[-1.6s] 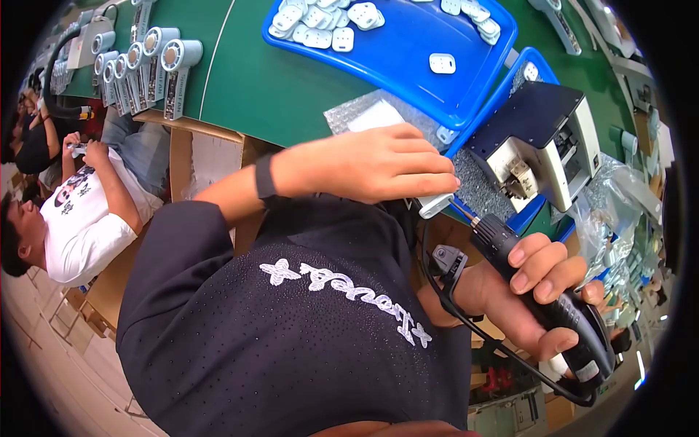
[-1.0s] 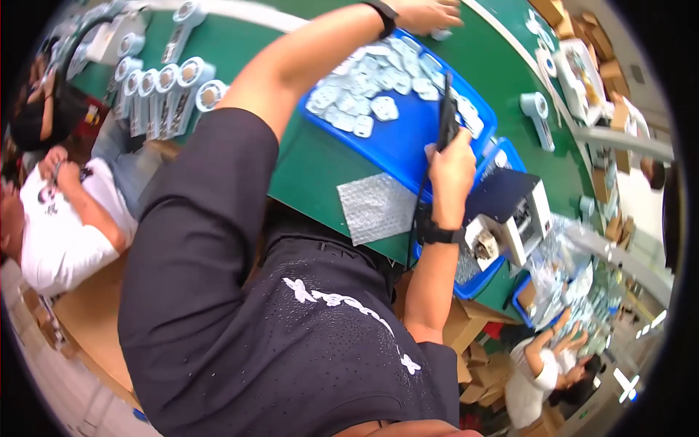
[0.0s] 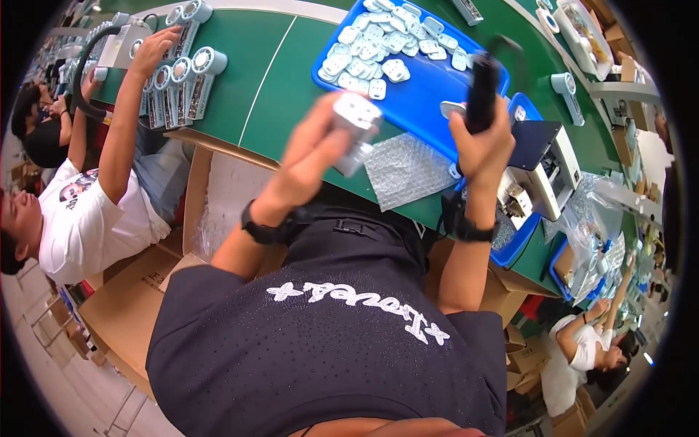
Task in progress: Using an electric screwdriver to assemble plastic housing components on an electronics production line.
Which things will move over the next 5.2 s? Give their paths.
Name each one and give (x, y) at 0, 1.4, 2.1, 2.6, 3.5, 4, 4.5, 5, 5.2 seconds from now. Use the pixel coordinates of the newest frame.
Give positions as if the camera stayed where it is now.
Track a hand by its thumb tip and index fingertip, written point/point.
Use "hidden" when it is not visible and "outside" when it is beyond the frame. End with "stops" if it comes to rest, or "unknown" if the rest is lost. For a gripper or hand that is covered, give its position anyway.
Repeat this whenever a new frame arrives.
black electric screwdriver: (481, 98) (552, 282) (557, 272) (555, 279) (557, 262) (555, 264) (551, 264) (508, 247) (481, 220)
light blue handheld fan: (354, 133) (453, 205) (454, 208) (454, 207) (457, 210) (456, 211) (460, 211) (389, 59) hidden
light blue plastic end cap: (452, 109) (463, 215) (466, 218) (466, 216) (471, 220) (470, 221) (472, 220) hidden hidden
left hand: (350, 132)/(365, 101) (462, 233)/(463, 201) (461, 236)/(464, 201) (462, 236)/(466, 202) (463, 238)/(466, 203) (462, 238)/(465, 204) (469, 234)/(476, 201) outside outside
right hand: (453, 117)/(478, 95) (579, 356)/(603, 285) (581, 301)/(587, 261) (592, 329)/(600, 264) (592, 317)/(599, 245) (594, 308)/(595, 247) (587, 309)/(590, 247) (489, 229)/(516, 205) (456, 194)/(491, 190)

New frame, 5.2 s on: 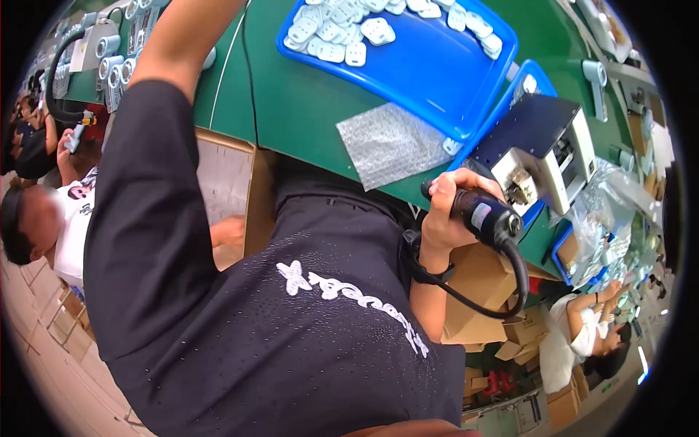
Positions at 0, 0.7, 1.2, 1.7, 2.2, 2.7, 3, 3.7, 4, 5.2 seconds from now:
black electric screwdriver: (476, 212) (378, 15) (516, 132) (540, 257) (549, 285) (539, 281) (546, 290) (557, 281) (558, 264) (370, 8)
light blue handheld fan: (208, 58) (208, 58) (271, 100) (437, 203) (446, 191) (451, 204) (447, 194) (447, 189) (452, 200) outside
light blue plastic end cap: hidden hidden (454, 154) (459, 210) (467, 195) (470, 205) (467, 198) (469, 197) (471, 203) hidden
left hand: outside (185, 79)/(168, 70) (267, 109)/(276, 64) (461, 238)/(467, 201) (459, 234)/(469, 183) (459, 243)/(473, 191) (457, 237)/(474, 185) (458, 233)/(473, 184) (457, 240)/(476, 188) (202, 9)/(171, 6)
right hand: (448, 179)/(490, 177) (364, 32)/(394, 13) (455, 146)/(491, 107) (509, 244)/(537, 214) (577, 335)/(609, 284) (546, 366)/(590, 301) (551, 363)/(590, 313) (576, 366)/(613, 295) (584, 323)/(607, 263) (369, 33)/(387, 8)

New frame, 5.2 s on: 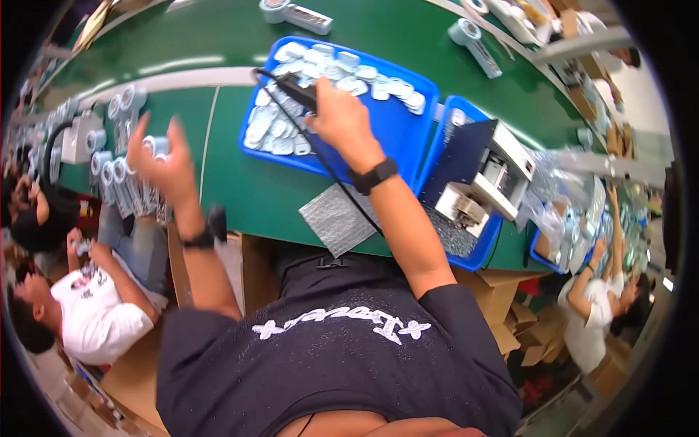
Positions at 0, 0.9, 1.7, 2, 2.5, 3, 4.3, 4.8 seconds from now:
black electric screwdriver: (306, 96) (404, 218) (517, 234) (518, 284) (509, 296) (494, 289) (505, 294) (500, 293)
light blue handheld fan: (159, 155) (359, 229) (387, 234) (397, 228) (398, 227) (403, 235) (405, 231) (389, 231)
light blue plastic end cap: hidden (377, 247) (402, 240) (414, 234) (416, 233) (420, 238) (428, 236) (412, 237)
left hand: (174, 121)/(148, 118) (361, 275)/(349, 209) (409, 262)/(411, 219) (419, 259)/(421, 215) (418, 258)/(420, 216) (423, 263)/(426, 222) (422, 251)/(436, 224) (409, 255)/(420, 224)
right hand: (310, 120)/(319, 93) (369, 259)/(396, 202) (544, 261)/(545, 202) (548, 351)/(551, 262) (540, 387)/(565, 286) (522, 377)/(537, 278) (526, 372)/(545, 284) (526, 371)/(537, 281)

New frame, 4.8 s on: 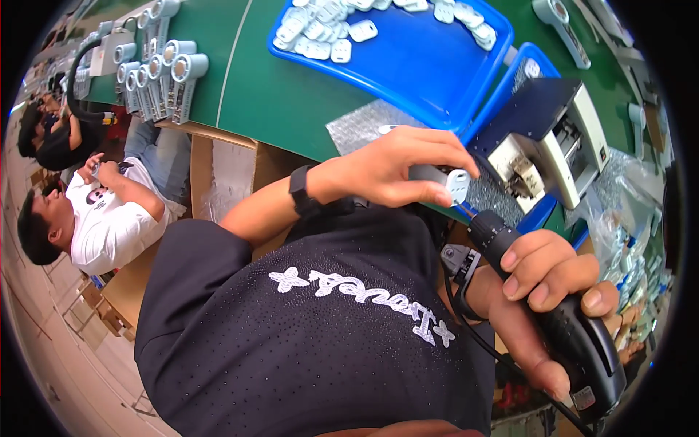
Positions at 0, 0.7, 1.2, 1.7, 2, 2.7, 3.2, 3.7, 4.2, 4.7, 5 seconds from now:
black electric screwdriver: (546, 306) (353, 27) (383, 5) (449, 134) (468, 195) (538, 283) (553, 303) (536, 296) (580, 244) (556, 288) (557, 274)
light blue handheld fan: (431, 177) outside (609, 119) (609, 119) (609, 119) (609, 119) (609, 119) (609, 119) (609, 119) (609, 119) hidden
light blue handheld fan: (186, 82) (186, 82) (215, 89) (302, 132) (411, 191) (431, 188) (443, 186) (444, 192) stops
light blue plastic end cap: hidden hidden hidden (391, 167) (412, 177) (445, 195) (458, 193) (461, 200) stops
left hand: (447, 209)/(471, 174) outside (214, 104)/(193, 97) (306, 147)/(319, 97) (425, 234)/(442, 163) (437, 234)/(455, 180) (443, 238)/(460, 179) (445, 241)/(462, 184) (447, 240)/(465, 180) (447, 231)/(465, 179) (448, 237)/(467, 180)
right hand: (525, 420)/(597, 313) (374, 37)/(372, 7) (373, 32)/outside (378, 181)/(403, 90) (405, 200)/(449, 151) (521, 281)/(542, 240) (571, 380)/(609, 305) (527, 407)/(590, 313) (601, 239)/(604, 203) (578, 400)/(621, 310) (577, 386)/(619, 283)

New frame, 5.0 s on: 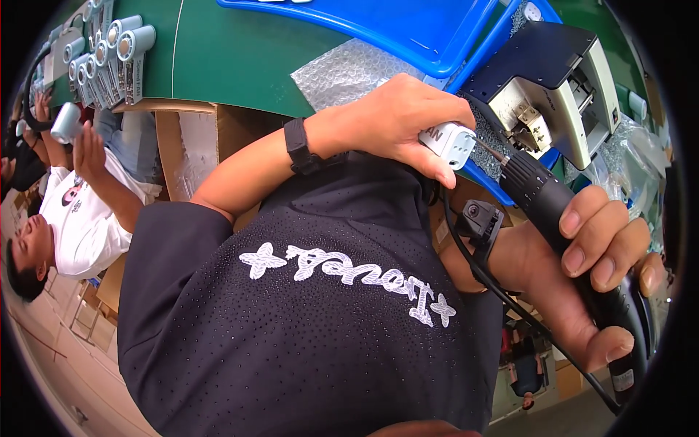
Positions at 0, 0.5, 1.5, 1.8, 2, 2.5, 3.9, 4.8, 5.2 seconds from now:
black electric screwdriver: (579, 257) (579, 253) (477, 126) outside outside outside (554, 201) (588, 245) (566, 263)
light blue handheld fan: hidden (151, 56) (151, 56) (151, 56) (151, 56) (156, 65) (418, 141) (434, 132) (441, 139)
light blue plastic end cap: hidden hidden hidden hidden hidden outside (437, 149) (461, 144) (466, 149)
right hand: (587, 390)/(645, 284) (584, 395)/(645, 285) (421, 99)/(459, 83) outside outside outside (523, 193)/(548, 147) (609, 300)/(630, 215) (573, 400)/(634, 304)

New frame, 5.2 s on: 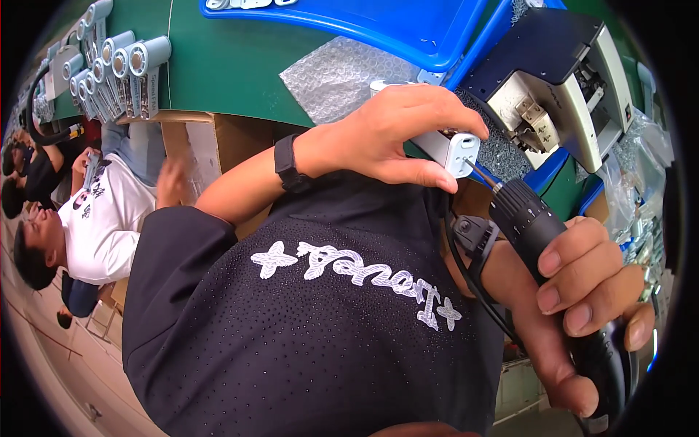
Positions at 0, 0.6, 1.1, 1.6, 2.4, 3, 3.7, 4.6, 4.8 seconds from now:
black electric screwdriver: (562, 290) (568, 296) (557, 324) (573, 283) (570, 319) (548, 302) (553, 311) outside outside
light blue handheld fan: (437, 143) (431, 142) (434, 141) (434, 139) (430, 139) (381, 154) (272, 62) hidden hidden
light blue handheld fan: hidden hidden hidden hidden hidden (169, 75) (169, 75) (169, 75) (171, 57)
light blue plastic end cap: (463, 154) (457, 152) (462, 151) (462, 149) (465, 149) (412, 214) (325, 61) hidden hidden
left hand: (449, 195)/(481, 132) (439, 199)/(477, 129) (443, 178)/(477, 127) (445, 175)/(477, 122) (446, 182)/(477, 127) (445, 212)/(462, 177) outside/(345, 6) unknown
right hand: (551, 435)/(628, 348) (554, 414)/(620, 342) (555, 427)/(617, 361) (580, 365)/(636, 285) unknown

